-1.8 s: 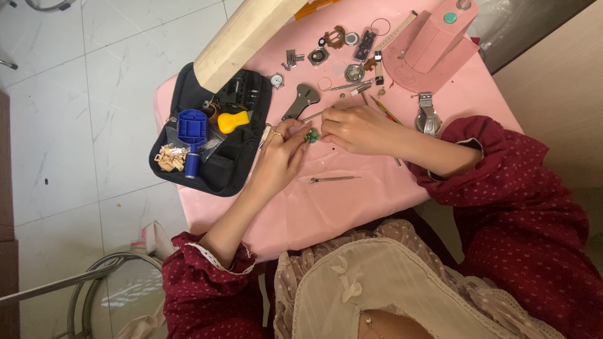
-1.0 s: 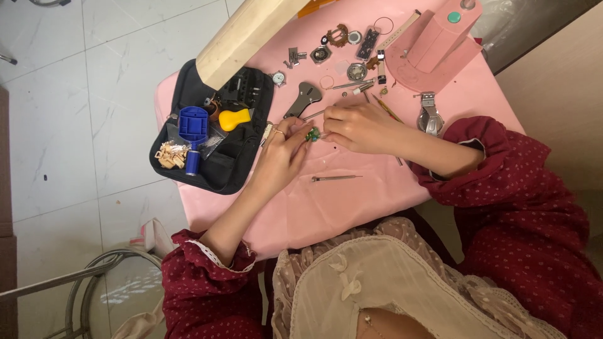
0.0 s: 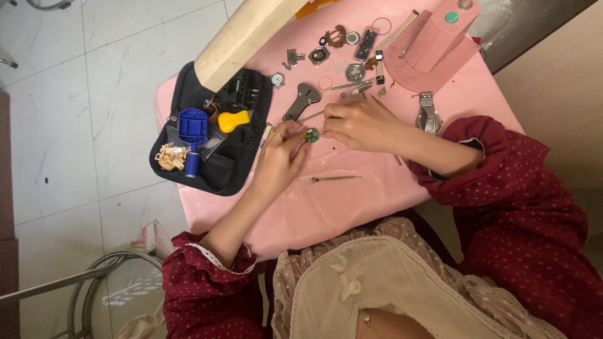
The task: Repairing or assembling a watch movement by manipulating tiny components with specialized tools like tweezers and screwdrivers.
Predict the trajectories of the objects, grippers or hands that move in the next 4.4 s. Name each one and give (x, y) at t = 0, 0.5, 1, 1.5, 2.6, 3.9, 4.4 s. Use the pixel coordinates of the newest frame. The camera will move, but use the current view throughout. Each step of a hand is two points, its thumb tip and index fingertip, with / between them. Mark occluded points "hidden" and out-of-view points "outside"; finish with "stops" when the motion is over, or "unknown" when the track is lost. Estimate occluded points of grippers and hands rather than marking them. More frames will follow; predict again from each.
metal tweezers: (323, 133) (322, 134) (321, 131) (321, 120) (319, 125) (322, 135) (322, 135)
left hand: (306, 145)/(308, 133) (305, 146)/(313, 132) (305, 146)/(314, 131) (303, 146)/(313, 129) (290, 145)/(303, 111) (297, 148)/(302, 124) (298, 148)/(302, 125)
right hand: (326, 133)/(331, 131) (325, 131)/(328, 132) (326, 130)/(330, 129) (327, 121)/(334, 118) (323, 127)/(328, 124) (324, 136)/(331, 129) (322, 137)/(330, 130)

